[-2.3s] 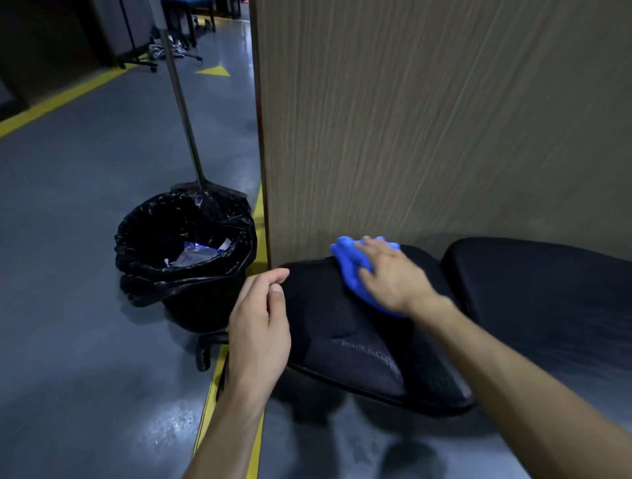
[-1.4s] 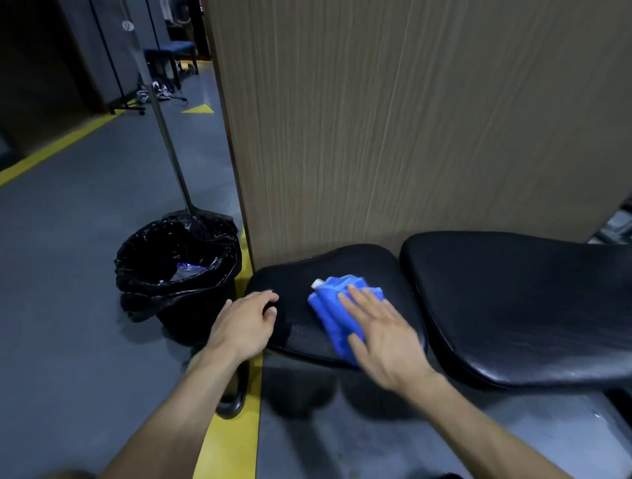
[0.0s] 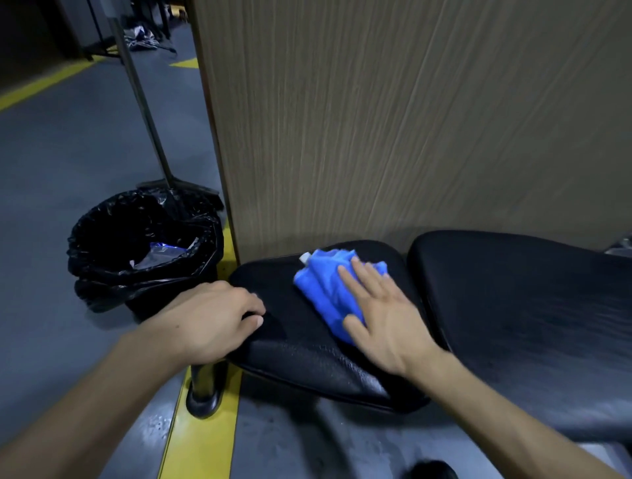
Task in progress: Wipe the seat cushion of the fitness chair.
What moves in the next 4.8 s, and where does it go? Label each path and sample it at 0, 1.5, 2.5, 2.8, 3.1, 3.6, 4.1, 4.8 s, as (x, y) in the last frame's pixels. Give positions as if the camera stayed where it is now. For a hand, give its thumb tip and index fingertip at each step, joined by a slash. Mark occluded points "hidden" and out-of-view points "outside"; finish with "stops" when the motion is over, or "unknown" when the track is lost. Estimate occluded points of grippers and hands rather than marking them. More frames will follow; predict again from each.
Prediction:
blue microfiber towel: (334, 288) (326, 328) (367, 247) (261, 273) (335, 253) (225, 328) (225, 339) (272, 343)
left hand: (260, 314)/(264, 312) (259, 307)/(257, 319) (195, 295)/(218, 300) (164, 299)/(189, 302) (163, 287)/(190, 289) (153, 295)/(179, 300) (111, 317)/(144, 318) (125, 348)/(157, 347)
right hand: (351, 316)/(345, 270) (316, 313)/(348, 295) (340, 223)/(362, 233) (231, 246)/(253, 254) (299, 231)/(321, 238) (218, 375)/(203, 323) (178, 398)/(210, 359) (263, 307)/(296, 331)

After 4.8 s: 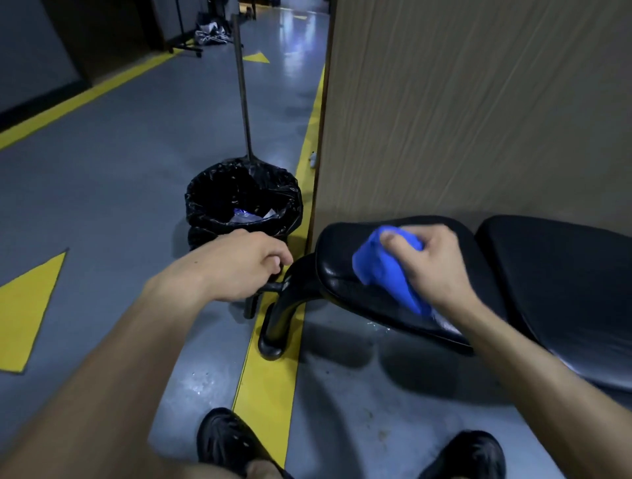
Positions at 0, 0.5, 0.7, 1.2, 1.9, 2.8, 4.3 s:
blue microfiber towel: (387, 265) (343, 269) (359, 285) (414, 311) (455, 349) (565, 318) (472, 326)
left hand: (279, 255)/(295, 261) (316, 254)/(330, 267) (349, 256)/(361, 266) (385, 265)/(395, 279) (428, 285)/(433, 278) (449, 271)/(453, 275) (430, 263)/(439, 271)
right hand: (387, 234)/(404, 260) (304, 295)/(297, 256) (355, 317)/(341, 276) (390, 330)/(394, 282) (503, 354)/(475, 345) (627, 286)/(601, 287) (486, 262)/(494, 272)

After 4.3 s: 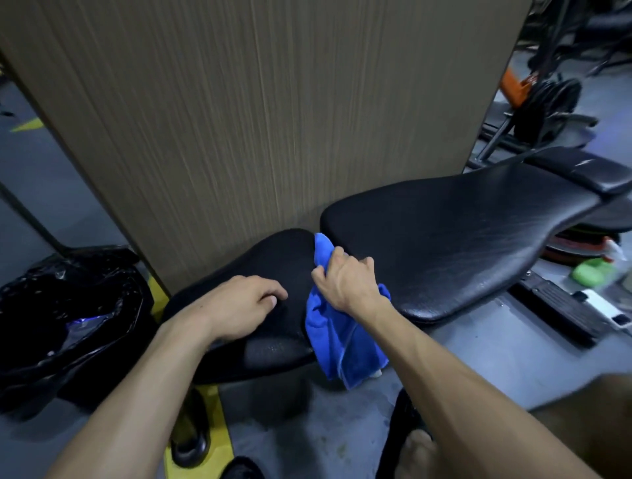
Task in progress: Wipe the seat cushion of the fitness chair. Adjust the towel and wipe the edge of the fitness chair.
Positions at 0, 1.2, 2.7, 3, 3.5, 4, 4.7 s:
blue microfiber towel: (342, 324) (382, 340) (559, 368) (579, 387) outside (612, 404) (488, 381)
left hand: (274, 295)/(288, 294) (331, 288)/(343, 289) (589, 302)/(581, 322) (592, 317)/(597, 329) (620, 324)/(578, 322) (606, 380)/(579, 312) (482, 318)/(480, 303)
right hand: (325, 262)/(337, 265) (398, 338)/(399, 327) (616, 348)/(594, 394) outside/(631, 369) outside outside (491, 373)/(489, 353)

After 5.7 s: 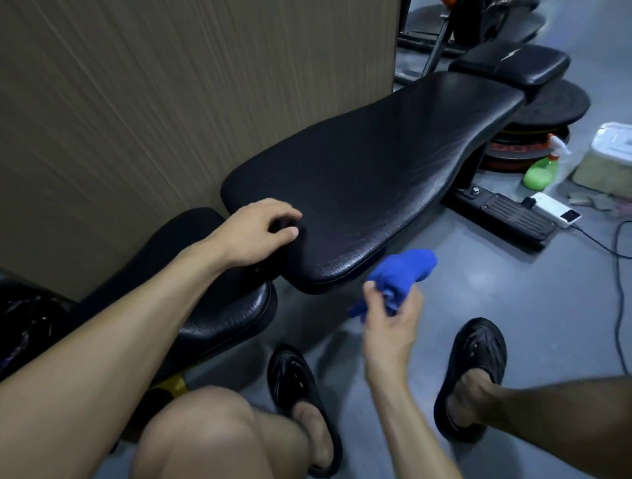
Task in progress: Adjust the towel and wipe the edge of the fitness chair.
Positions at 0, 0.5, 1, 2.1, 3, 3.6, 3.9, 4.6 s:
blue microfiber towel: (397, 277) (415, 213) (432, 193) (438, 180) (445, 171) (454, 147) (486, 124) (515, 92)
left hand: (294, 231)/(301, 217) (297, 231)/(312, 217) (297, 231)/(312, 218) (331, 192)/(345, 186) (379, 173)/(387, 163) (382, 176)/(390, 156) (391, 162)/(395, 134) (419, 109)/(416, 98)
right hand: (368, 282)/(378, 281) (395, 223)/(406, 235) (409, 207)/(422, 213) (413, 185)/(425, 169) (426, 191)/(418, 164) (441, 157)/(426, 146) (461, 124)/(455, 116) (495, 103)/(489, 91)

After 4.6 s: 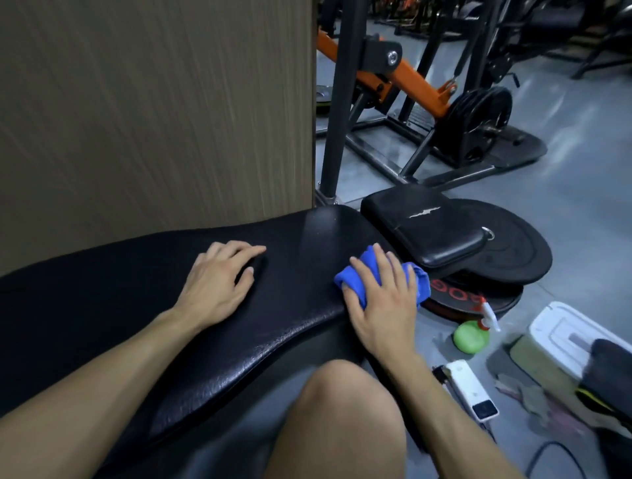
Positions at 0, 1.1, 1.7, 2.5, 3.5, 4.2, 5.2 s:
blue microfiber towel: (380, 278) (326, 244) (359, 209) (400, 260) (392, 309) (402, 314) (465, 256)
left hand: (250, 266)/(261, 247) (246, 264)/(252, 240) (244, 265)/(257, 249) (243, 265)/(255, 251) (339, 246)/(355, 233) (353, 244)/(363, 240) (354, 244)/(362, 239)
right hand: (350, 287)/(357, 264) (269, 257)/(264, 222) (324, 202)/(337, 195) (385, 225)/(387, 218) (404, 286)/(404, 288) (418, 308)/(418, 300) (437, 260)/(458, 242)

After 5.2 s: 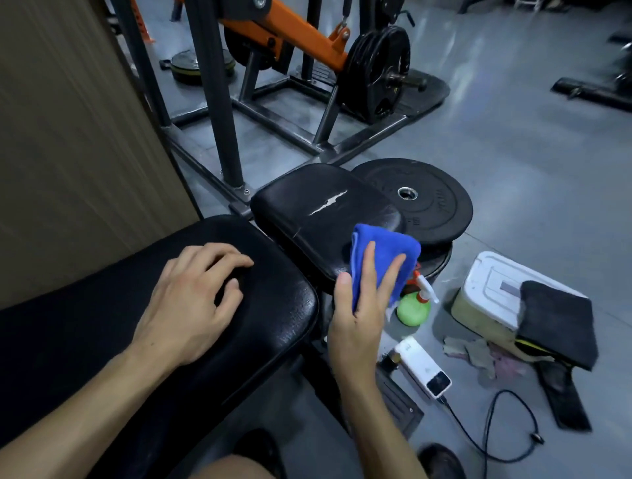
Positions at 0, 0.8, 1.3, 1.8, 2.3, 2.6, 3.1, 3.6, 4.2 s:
blue microfiber towel: (381, 261) (396, 229) (396, 211) (282, 163) (259, 179) (253, 184) (272, 236) (260, 261) (197, 223)
left hand: (234, 281)/(249, 266) (230, 282)/(246, 267) (233, 283)/(247, 266) (231, 281)/(245, 262) (226, 279)/(237, 264) (223, 278)/(235, 262) (197, 301)/(213, 276) (48, 387)/(87, 341) (70, 372)/(95, 330)
right hand: (349, 274)/(371, 244) (381, 199)/(376, 182) (363, 177)/(370, 191) (232, 193)/(249, 200) (219, 211)/(228, 208) (238, 222)/(244, 215) (278, 220)/(259, 213) (221, 313)/(214, 262) (162, 228)/(193, 208)

